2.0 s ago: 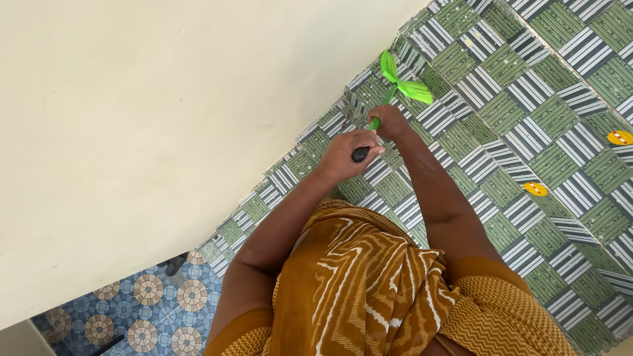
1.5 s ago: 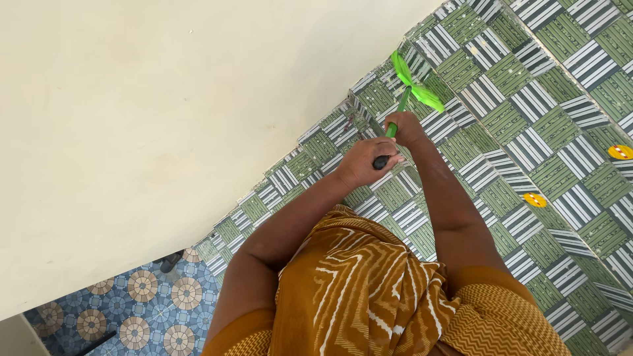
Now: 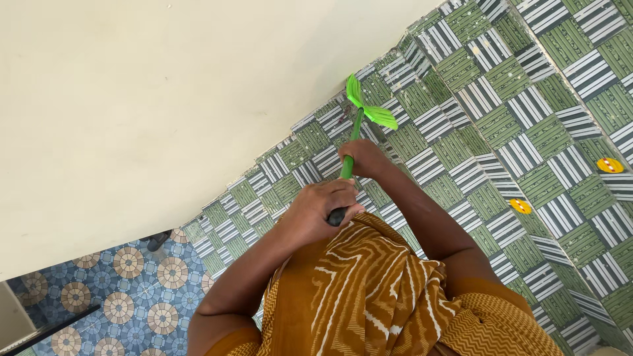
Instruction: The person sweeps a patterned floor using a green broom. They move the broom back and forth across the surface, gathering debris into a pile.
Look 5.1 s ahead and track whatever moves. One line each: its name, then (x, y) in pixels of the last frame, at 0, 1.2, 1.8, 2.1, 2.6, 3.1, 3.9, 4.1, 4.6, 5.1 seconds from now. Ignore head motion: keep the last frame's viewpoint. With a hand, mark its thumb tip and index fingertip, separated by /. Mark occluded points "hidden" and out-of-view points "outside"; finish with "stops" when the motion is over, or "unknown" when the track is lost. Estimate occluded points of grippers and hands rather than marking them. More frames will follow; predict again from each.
green broom with black handle tip: (354, 135) (406, 119) (371, 138) (420, 109) (399, 119) (412, 77) (456, 130) (481, 157) (571, 238) (597, 190)
left hand: (364, 213)/(355, 205) (397, 192)/(391, 182) (383, 224)/(372, 214) (403, 186)/(400, 174) (392, 183)/(385, 172) (393, 145)/(386, 129) (419, 155)/(418, 145) (440, 171)/(442, 160) (521, 189)/(527, 185) (557, 192)/(555, 187)
right hand: (344, 166)/(347, 162) (388, 139)/(389, 131) (351, 167)/(348, 159) (395, 131)/(395, 124) (369, 136)/(374, 134) (387, 99)/(387, 95) (420, 147)/(421, 143) (445, 165)/(446, 162) (519, 223)/(526, 218) (550, 195)/(577, 185)

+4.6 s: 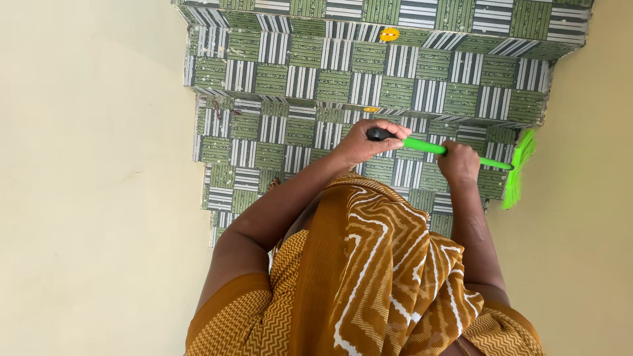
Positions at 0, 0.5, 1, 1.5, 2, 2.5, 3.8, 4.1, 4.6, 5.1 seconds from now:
green broom with black handle tip: (475, 159) (493, 91) (414, 99) (293, 77) (258, 110) (445, 153) (331, 110) (271, 96) (323, 128) (494, 116)
left hand: (398, 143)/(402, 136) (454, 114)/(453, 108) (357, 113)/(358, 105) (267, 110)/(262, 111) (253, 124)/(239, 130) (358, 123)/(358, 123) (231, 109)/(223, 99) (169, 125)/(158, 124) (231, 191)/(224, 178) (438, 121)/(445, 111)
right hand: (438, 156)/(443, 148) (460, 111)/(480, 90) (386, 109)/(389, 99) (283, 99)/(281, 89) (259, 124)/(258, 120) (403, 143)/(399, 141) (305, 115)/(302, 113) (249, 112)/(251, 113) (310, 144)/(302, 142) (455, 117)/(467, 111)

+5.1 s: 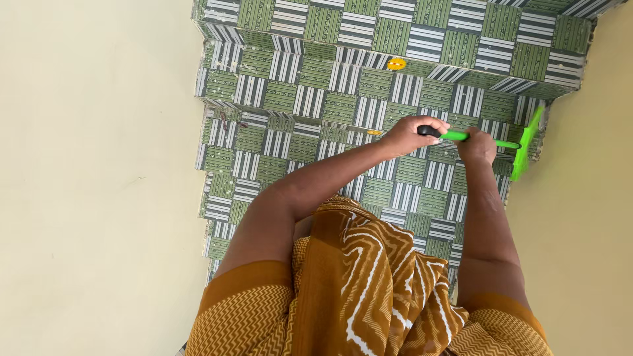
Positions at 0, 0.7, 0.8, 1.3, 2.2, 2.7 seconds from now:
green broom with black handle tip: (490, 141) (459, 146) (431, 142) (334, 130) (246, 79) (255, 91)
left hand: (437, 143)/(443, 134) (398, 139)/(401, 131) (365, 139)/(365, 130) (245, 146)/(243, 139) (210, 127)/(206, 123) (243, 155)/(233, 145)
right hand: (454, 142)/(465, 136) (422, 143)/(428, 138) (398, 141)/(401, 136) (305, 140)/(306, 136) (243, 104)/(242, 102) (266, 116)/(264, 114)

